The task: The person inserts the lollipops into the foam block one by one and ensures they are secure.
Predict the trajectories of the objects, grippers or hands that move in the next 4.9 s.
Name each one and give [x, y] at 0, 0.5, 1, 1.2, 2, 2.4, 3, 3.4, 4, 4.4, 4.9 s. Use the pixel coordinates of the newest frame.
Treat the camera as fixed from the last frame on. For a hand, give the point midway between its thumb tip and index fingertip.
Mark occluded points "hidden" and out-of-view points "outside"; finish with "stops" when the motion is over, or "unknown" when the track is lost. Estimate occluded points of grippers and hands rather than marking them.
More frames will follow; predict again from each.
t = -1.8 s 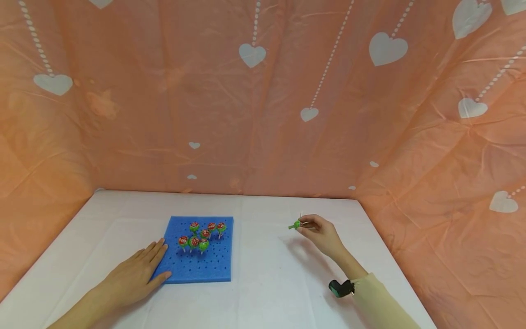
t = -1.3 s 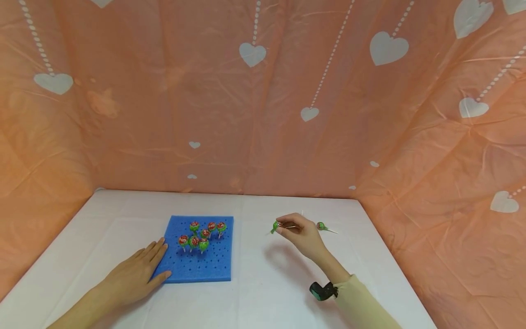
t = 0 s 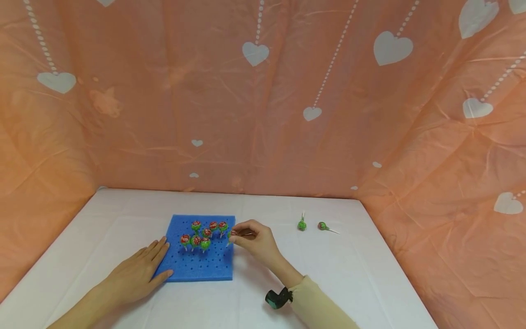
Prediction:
green and red lollipop: [233, 235] [223, 238] [220, 239] [219, 239] stops
right hand: [229, 235] [220, 237] [215, 239] [214, 240] [211, 242] [211, 241] [228, 234] [254, 227] [289, 218] [299, 219] [301, 224]

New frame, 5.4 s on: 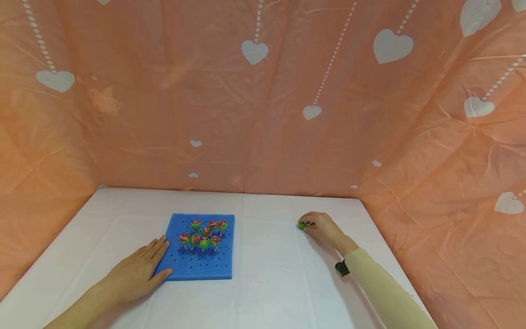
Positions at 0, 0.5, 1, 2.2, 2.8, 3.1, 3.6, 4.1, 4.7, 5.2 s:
green and red lollipop: [302, 225] [302, 224] [302, 221] [271, 223] [246, 235] [232, 241] [209, 250] [192, 253] [187, 255] [185, 257]
right hand: [299, 227] [299, 227] [299, 222] [269, 225] [243, 235] [229, 241] [205, 251] [186, 253] [181, 253] [179, 256]

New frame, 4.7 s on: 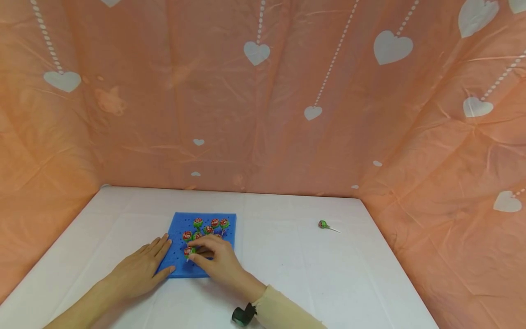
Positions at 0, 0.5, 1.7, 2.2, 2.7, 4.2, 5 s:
right hand: [185, 251] [182, 253] [182, 256] [197, 252] [231, 237] [319, 220] [318, 223]

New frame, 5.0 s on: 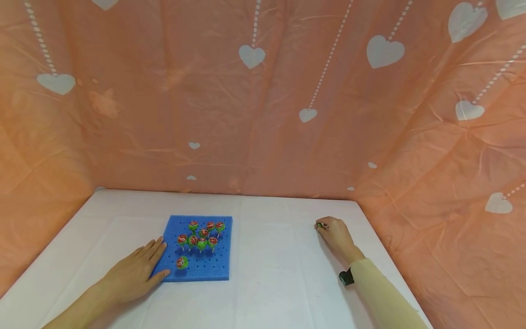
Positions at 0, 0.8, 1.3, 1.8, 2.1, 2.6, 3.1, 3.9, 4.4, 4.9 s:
green and red lollipop: [319, 226] [320, 223] [312, 221] [300, 223] [290, 224] [269, 230] [248, 237] [217, 249] [206, 255] [202, 256]
right hand: [314, 226] [314, 224] [305, 222] [293, 223] [283, 224] [264, 231] [242, 238] [213, 251] [201, 257] [197, 257]

